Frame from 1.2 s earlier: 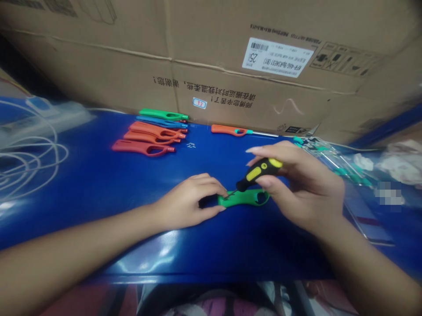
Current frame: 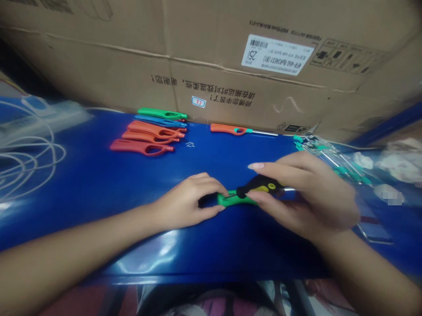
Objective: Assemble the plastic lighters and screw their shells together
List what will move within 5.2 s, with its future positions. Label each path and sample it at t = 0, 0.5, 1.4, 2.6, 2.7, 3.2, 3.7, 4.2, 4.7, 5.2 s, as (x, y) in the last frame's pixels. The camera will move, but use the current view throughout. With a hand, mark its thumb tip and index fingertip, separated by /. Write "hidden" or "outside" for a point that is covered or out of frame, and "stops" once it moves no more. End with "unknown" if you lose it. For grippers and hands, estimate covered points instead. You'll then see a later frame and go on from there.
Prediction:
black and yellow screwdriver: (255, 186) (252, 173) (256, 183) (253, 173) (252, 174) (254, 182) (251, 182) (252, 182) (252, 180) (251, 172)
right hand: (250, 192)/(246, 168) (262, 177)/(249, 146) (256, 192)/(248, 171) (256, 181)/(247, 145) (261, 178)/(250, 139) (251, 187)/(243, 166) (261, 188)/(247, 165) (261, 187)/(247, 162) (251, 184)/(249, 163) (263, 175)/(246, 147)

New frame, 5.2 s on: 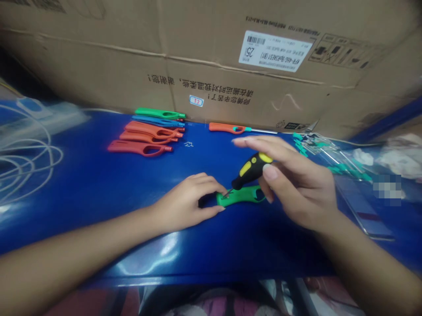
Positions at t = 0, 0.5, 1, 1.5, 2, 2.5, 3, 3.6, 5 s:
black and yellow screwdriver: (249, 171) (252, 174) (253, 173) (254, 178) (254, 179) (284, 157) (284, 154) hidden hidden
green lighter with metal nozzle: (244, 196) (244, 196) (244, 196) (245, 201) (245, 201) (250, 199) (247, 197) (243, 143) (242, 125)
left hand: (224, 208)/(229, 199) (224, 208)/(228, 199) (224, 207)/(229, 199) (223, 207)/(230, 200) (223, 208)/(229, 197) (221, 206)/(231, 194) (225, 207)/(238, 187) (224, 148)/(223, 140) (235, 131)/(234, 124)
right hand: (262, 174)/(244, 146) (264, 174)/(250, 148) (260, 175)/(247, 148) (243, 184)/(246, 167) (254, 185)/(243, 168) (294, 162)/(296, 132) (291, 163)/(278, 161) (303, 167)/(296, 159) (286, 170)/(287, 158)

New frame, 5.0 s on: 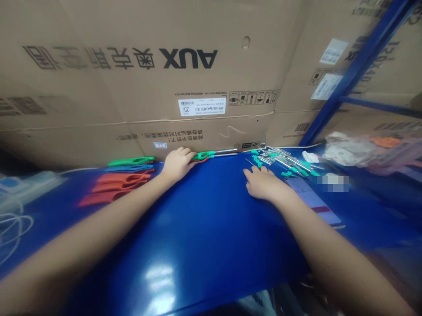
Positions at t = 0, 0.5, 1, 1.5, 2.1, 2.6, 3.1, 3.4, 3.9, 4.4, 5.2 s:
green lighter with metal nozzle: (202, 156) (201, 165) (200, 168) (202, 163) (196, 164) stops
orange lighter shell half with slot: (124, 178) (124, 178) (124, 178) (124, 178) (129, 179) (128, 181) (143, 184) (185, 217) (189, 207) (194, 192) (190, 235)
orange lighter shell half: (124, 180) (124, 180) (124, 180) (124, 180) (129, 181) (128, 183) (142, 187) (184, 220) (188, 211) stops
left hand: (197, 162)/(196, 157) (194, 175)/(196, 166) (185, 183)/(192, 175) (194, 167)/(196, 167) (141, 185)/(143, 183) (129, 186)/(129, 183) (145, 192)/(143, 194) (193, 230)/(193, 231) (180, 217)/(184, 201) (174, 214)/(177, 196) (176, 228)/(182, 216)
right hand: (244, 185)/(245, 175) (247, 181)/(248, 172) (247, 175)/(252, 170) (247, 175)/(252, 169) (238, 182)/(240, 175) (226, 194)/(223, 178) (220, 193)/(216, 176) (196, 231)/(192, 229) (208, 214)/(209, 213) (213, 186)/(217, 191) (207, 221)/(205, 214)

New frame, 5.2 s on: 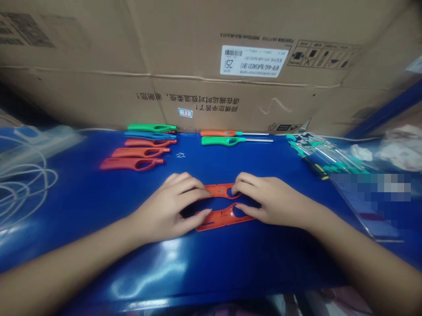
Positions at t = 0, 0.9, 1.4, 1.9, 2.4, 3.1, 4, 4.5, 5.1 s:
orange lighter shell half with slot: (222, 219) (220, 210) (220, 211) (222, 211) (226, 210) (224, 206) (218, 206) (217, 200) (217, 201)
orange lighter shell half: (219, 190) (220, 188) (220, 189) (221, 189) (213, 182) stops
metal nozzle tube with wires: hidden hidden hidden hidden hidden (336, 155) (260, 158) (262, 175) (262, 175)
left hand: (208, 209)/(214, 198) (204, 204)/(216, 197) (206, 205)/(216, 198) (207, 207)/(216, 199) (208, 223)/(223, 204) (206, 217)/(219, 201) (204, 216)/(214, 197) (205, 211)/(211, 194) (205, 207)/(211, 197)
right hand: (239, 207)/(236, 198) (239, 201)/(240, 199) (239, 201)/(239, 200) (240, 201)/(239, 195) (305, 149)/(305, 150) (323, 154)/(331, 150) (264, 158)/(258, 159) (268, 179)/(264, 167) (271, 179)/(263, 174)

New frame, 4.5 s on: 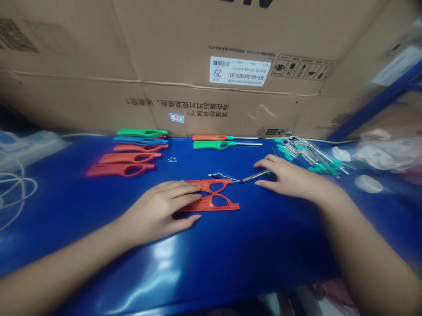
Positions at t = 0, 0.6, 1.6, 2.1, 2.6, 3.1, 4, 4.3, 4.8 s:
orange lighter shell half with slot: (208, 204) (208, 205) (202, 203) (202, 203) (202, 203) (202, 203) (202, 203) (202, 203) (208, 213)
metal nozzle tube with wires: (252, 177) (252, 178) (214, 208) (214, 208) (214, 212) (212, 211) (221, 211) (222, 212) (228, 203)
left hand: (196, 215)/(203, 199) (196, 212)/(202, 201) (198, 210)/(204, 204) (198, 213)/(202, 208) (201, 220)/(203, 216) (203, 218)/(202, 216) (202, 228)/(214, 219) (202, 226)/(216, 216) (201, 219)/(214, 205)
right hand: (258, 182)/(254, 170) (261, 182)/(253, 177) (221, 210)/(220, 210) (220, 213)/(218, 208) (219, 213)/(217, 209) (220, 211)/(216, 208) (214, 220)/(231, 215) (215, 218)/(226, 211) (224, 207)/(241, 210)

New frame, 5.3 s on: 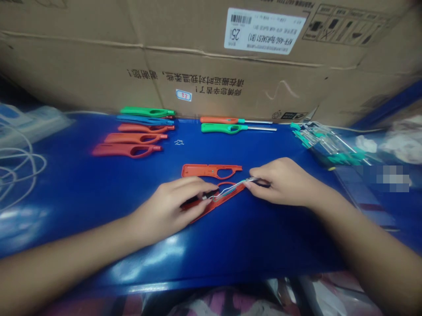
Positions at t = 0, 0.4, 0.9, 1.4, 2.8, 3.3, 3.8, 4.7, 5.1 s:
metal nozzle tube with wires: (251, 180) (251, 182) (251, 184) (251, 185) (253, 191) stops
left hand: (207, 201)/(218, 191) (207, 204)/(222, 197) (213, 215)/(222, 196) (205, 198)/(213, 194) (205, 197)/(213, 194) (206, 196)/(214, 192) (208, 196)/(218, 192) (212, 199)/(221, 187) (211, 200)/(221, 192)
right hand: (246, 184)/(264, 189) (247, 186)/(264, 189) (248, 188)/(263, 191) (248, 190)/(265, 191) (251, 193)/(258, 195) (244, 193)/(252, 196) (234, 189)/(226, 188) (228, 191)/(227, 193) (230, 192)/(225, 188)

